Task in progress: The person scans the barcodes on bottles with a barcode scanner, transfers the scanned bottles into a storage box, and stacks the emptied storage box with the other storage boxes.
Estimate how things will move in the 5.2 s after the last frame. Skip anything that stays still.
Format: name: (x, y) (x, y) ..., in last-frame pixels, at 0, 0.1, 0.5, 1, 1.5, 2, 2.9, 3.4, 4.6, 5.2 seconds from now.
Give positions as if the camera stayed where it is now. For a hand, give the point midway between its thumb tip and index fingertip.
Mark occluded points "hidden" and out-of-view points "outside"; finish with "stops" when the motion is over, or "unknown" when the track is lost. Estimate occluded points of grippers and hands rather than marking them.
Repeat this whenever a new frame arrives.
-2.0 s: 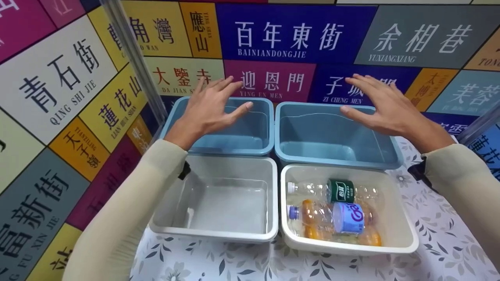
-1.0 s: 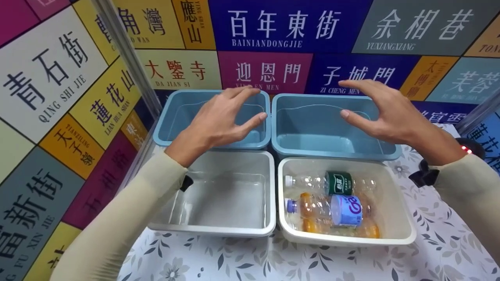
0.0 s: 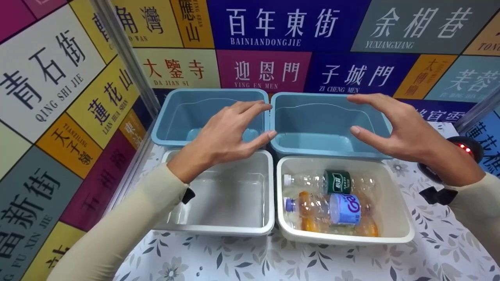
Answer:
left hand: (278, 117) (279, 119) (286, 127) (287, 133) (287, 138) (289, 144) (291, 152) (293, 159) (289, 167) (287, 174)
right hand: (354, 114) (355, 116) (354, 124) (352, 134) (351, 142) (350, 149) (350, 160) (349, 165) (345, 173) (343, 175)

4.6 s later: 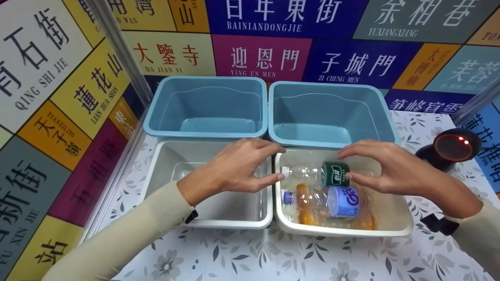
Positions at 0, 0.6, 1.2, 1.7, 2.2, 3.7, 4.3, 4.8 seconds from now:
clear water bottle with green label and white cap: (328, 173) (328, 173) (328, 173) (328, 173) (328, 173) (330, 178) (336, 173) (352, 163)
left hand: (289, 160) (286, 166) (286, 171) (284, 173) (285, 174) (285, 181) stops
right hand: (346, 166) (344, 167) (341, 170) (340, 173) (338, 173) (337, 177) (343, 174) (356, 165)

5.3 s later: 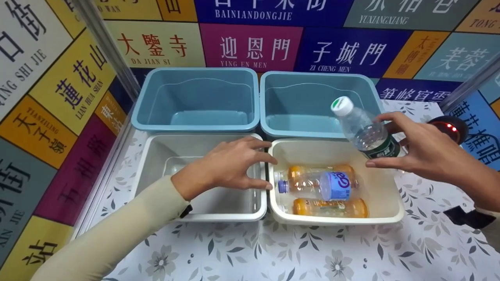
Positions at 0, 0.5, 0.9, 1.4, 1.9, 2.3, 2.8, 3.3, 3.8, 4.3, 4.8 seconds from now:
clear water bottle with green label and white cap: (373, 139) (410, 123) (442, 122) (461, 125) (457, 128) (451, 130) (450, 129) (446, 118) (433, 107) (408, 95) (371, 87)
right hand: (374, 139) (412, 125) (448, 114) (469, 119) (461, 124) (453, 128) (455, 127) (450, 114) (437, 104) (411, 93) (376, 85)

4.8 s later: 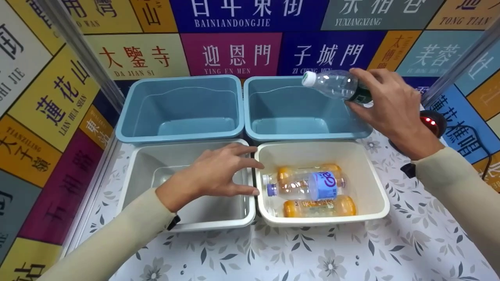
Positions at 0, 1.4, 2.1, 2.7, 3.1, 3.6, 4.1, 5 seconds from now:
clear water bottle with green label and white cap: (348, 87) (308, 95) (295, 121) stops
right hand: (353, 85) (312, 98) (311, 96) (311, 98) (312, 102) (316, 113) (320, 125) (317, 145)

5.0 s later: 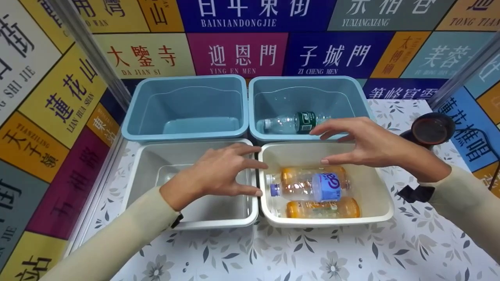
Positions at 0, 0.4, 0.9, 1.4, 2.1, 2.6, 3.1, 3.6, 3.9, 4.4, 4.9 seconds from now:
clear water bottle with blue label and purple cap: (312, 187) (312, 187) (312, 187) (312, 187) (313, 187) (314, 183) (322, 175) (336, 156) (349, 139) (381, 121) (405, 113)
right hand: (321, 147) (318, 161) (316, 171) (314, 179) (315, 184) (316, 180) (326, 171) (343, 151) (355, 137) (384, 118) (411, 111)

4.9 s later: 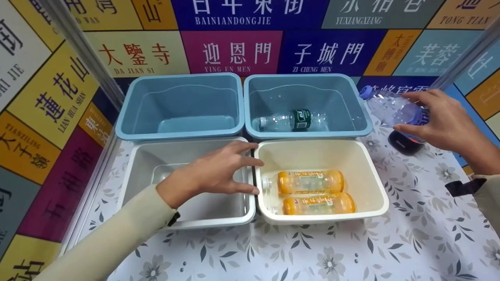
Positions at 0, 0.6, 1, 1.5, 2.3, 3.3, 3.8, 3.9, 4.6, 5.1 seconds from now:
clear water bottle with blue label and purple cap: (398, 110) (408, 112) (410, 115) (408, 114) (401, 101) (355, 92) (327, 97) (325, 97) (296, 125) (296, 125)
right hand: (403, 108) (416, 110) (419, 114) (418, 114) (409, 101) (361, 92) (332, 97) (330, 98) (317, 105) (320, 106)

